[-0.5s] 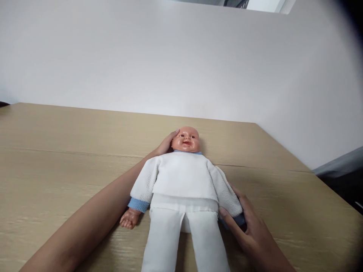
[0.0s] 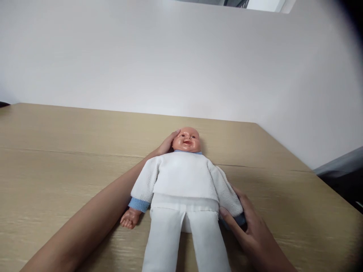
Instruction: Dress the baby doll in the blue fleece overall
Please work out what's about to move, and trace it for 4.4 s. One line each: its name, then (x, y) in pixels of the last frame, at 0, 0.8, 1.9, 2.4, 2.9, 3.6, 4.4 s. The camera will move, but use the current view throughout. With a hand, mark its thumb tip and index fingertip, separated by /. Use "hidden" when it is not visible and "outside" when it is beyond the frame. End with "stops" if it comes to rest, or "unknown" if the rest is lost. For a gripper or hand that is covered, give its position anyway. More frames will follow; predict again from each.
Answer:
left hand: (181, 130)/(193, 138) (168, 131)/(177, 134) unknown

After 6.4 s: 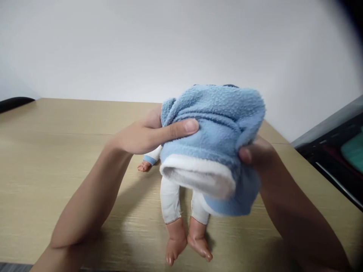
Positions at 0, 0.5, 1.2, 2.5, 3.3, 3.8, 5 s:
blue fleece overall: (211, 144) (211, 144) (194, 225) (189, 234) (187, 216) (188, 195) (200, 205)
left hand: (196, 128)/(197, 135) (186, 122)/(178, 147) (188, 240)/(179, 218) (171, 226)/(170, 215) (166, 212)/(166, 200) (164, 195)/(166, 189) (205, 191)/(207, 178)
right hand: (234, 155)/(195, 136) (233, 148)/(193, 139) (198, 235)/(193, 205) (189, 220)/(191, 217) (190, 220)/(185, 203) (193, 203)/(190, 187) (222, 200)/(213, 190)

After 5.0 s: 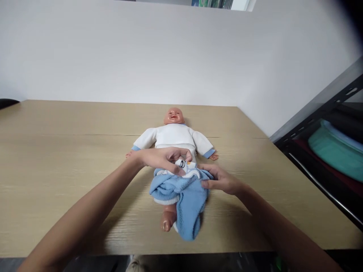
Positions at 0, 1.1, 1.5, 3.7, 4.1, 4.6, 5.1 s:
blue fleece overall: (183, 190) (193, 189) (189, 187) (188, 179) (194, 191) (202, 212) (202, 208)
left hand: (185, 177)/(189, 167) (187, 183)/(190, 180) (183, 183)/(186, 180) unknown
right hand: (201, 185)/(196, 179) (202, 170)/(192, 170) (210, 187)/(195, 184) (199, 168)/(195, 165) (197, 193)/(195, 189) (207, 220)/(208, 216) (207, 216)/(205, 204)

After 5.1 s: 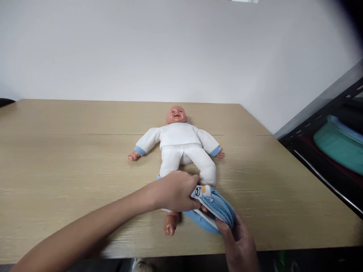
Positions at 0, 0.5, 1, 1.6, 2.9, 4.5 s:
blue fleece overall: (211, 208) (208, 199) (203, 189) (196, 186) (184, 175) (180, 167)
left hand: (200, 205)/(197, 192) (194, 203)/(195, 199) (190, 198)/(187, 191) (187, 201)/(189, 181) (166, 157)/(164, 160) (160, 150)/(165, 149)
right hand: (217, 216)/(214, 204) (215, 203)/(220, 189) (214, 196)/(212, 189) (211, 199)/(205, 179) (198, 155)/(195, 156) (199, 143)/(192, 142)

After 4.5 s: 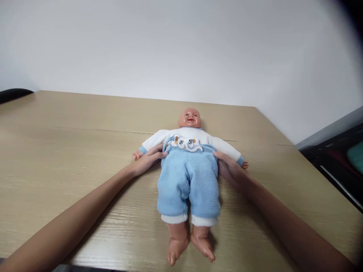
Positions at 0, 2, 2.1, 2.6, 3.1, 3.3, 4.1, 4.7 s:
left hand: (169, 154)/(174, 152) (167, 152)/(166, 153) (169, 152)/(166, 152) (172, 146)/(171, 150) (163, 145)/(166, 139) (166, 145)/(171, 142) (165, 152)/(166, 151) (163, 146)/(161, 151)
right hand: (212, 150)/(203, 148) (214, 160)/(214, 162) (212, 160)/(215, 163) (209, 154)/(213, 160) (214, 151)/(205, 151) (214, 150)/(208, 151) (211, 154)/(209, 159) (213, 150)/(215, 155)

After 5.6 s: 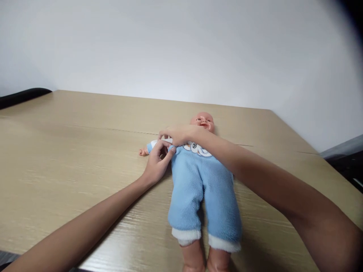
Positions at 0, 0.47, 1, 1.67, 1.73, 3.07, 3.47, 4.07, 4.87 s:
left hand: (176, 147)/(172, 150) (172, 147)/(169, 149) (164, 147)/(163, 146) (162, 140)/(162, 142) (162, 138)/(162, 142) unknown
right hand: (172, 144)/(160, 142) (176, 133)/(169, 129) (181, 136)/(170, 133) (180, 136)/(177, 132) (180, 136)/(181, 136) (187, 133)/(193, 132) (189, 131)/(196, 132) (213, 141)/(216, 146) (235, 164)/(235, 155)

